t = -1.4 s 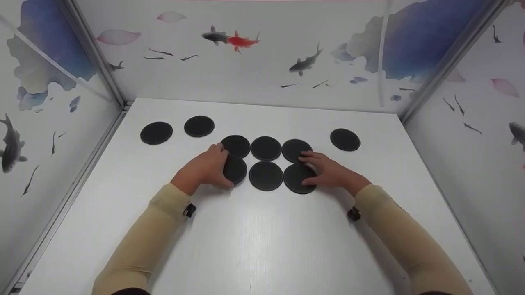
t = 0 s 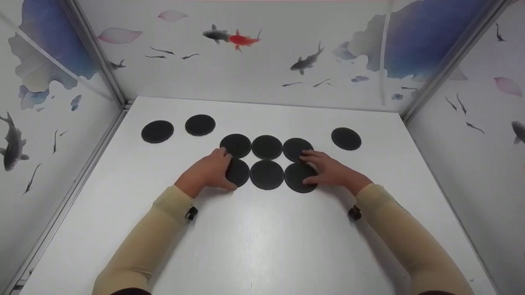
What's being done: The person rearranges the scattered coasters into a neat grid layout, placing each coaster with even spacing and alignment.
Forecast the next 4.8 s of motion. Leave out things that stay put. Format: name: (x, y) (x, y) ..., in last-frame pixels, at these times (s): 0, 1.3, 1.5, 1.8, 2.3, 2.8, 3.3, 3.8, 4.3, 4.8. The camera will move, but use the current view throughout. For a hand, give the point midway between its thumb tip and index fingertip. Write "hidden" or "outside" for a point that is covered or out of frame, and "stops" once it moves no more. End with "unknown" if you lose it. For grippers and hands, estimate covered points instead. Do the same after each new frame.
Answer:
left hand: (237, 172) (236, 169) (234, 161) (220, 144) (211, 125) (209, 125) (209, 126) (208, 128) stops

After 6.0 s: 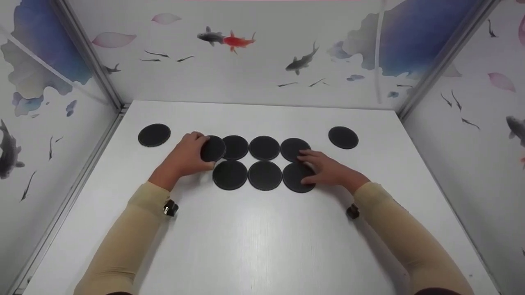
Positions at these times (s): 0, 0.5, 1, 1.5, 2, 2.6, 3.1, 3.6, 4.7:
round black coaster: (210, 148) (215, 160) (221, 175) (223, 190) (225, 201) (225, 207) stops
left hand: (216, 152) (222, 163) (227, 178) (230, 193) (233, 203) (233, 209) (234, 210) (235, 210) (217, 182)

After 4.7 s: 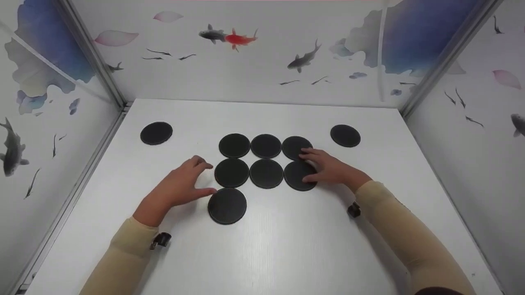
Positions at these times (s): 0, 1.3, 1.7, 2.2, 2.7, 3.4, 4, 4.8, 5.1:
round black coaster: (156, 133) (158, 131) (157, 131) (158, 132) (159, 132) (162, 134) (177, 135) (198, 138) (208, 142)
left hand: (219, 180) (167, 131) (165, 133) (166, 136) (166, 136) (169, 138) (182, 138) (202, 142) (212, 145)

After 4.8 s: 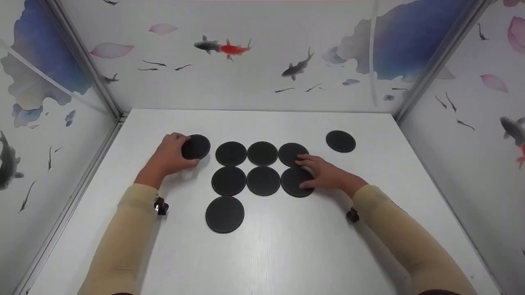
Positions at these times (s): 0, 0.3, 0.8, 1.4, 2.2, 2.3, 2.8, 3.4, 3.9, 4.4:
round black coaster: (194, 147) (205, 151) (222, 163) (238, 176) (256, 192) (257, 194) (264, 205) (266, 212) stops
left hand: (198, 151) (209, 154) (227, 164) (241, 178) (259, 194) (260, 197) (267, 206) (269, 213) stops

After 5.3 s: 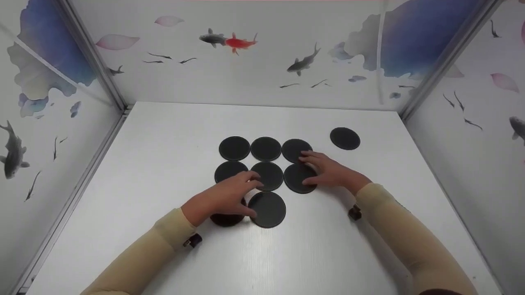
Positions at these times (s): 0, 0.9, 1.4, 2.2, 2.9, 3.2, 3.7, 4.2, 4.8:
left hand: (263, 201) (243, 194) unknown

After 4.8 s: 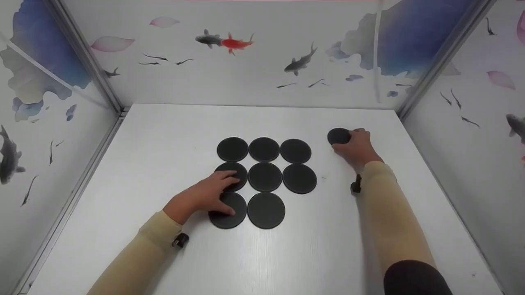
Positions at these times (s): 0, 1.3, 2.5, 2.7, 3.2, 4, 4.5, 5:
round black coaster: (341, 138) (321, 158) (304, 196) (303, 200) (303, 207) (304, 210) stops
right hand: (345, 142) (324, 160) (306, 196) (305, 200) (306, 207) (306, 212) stops

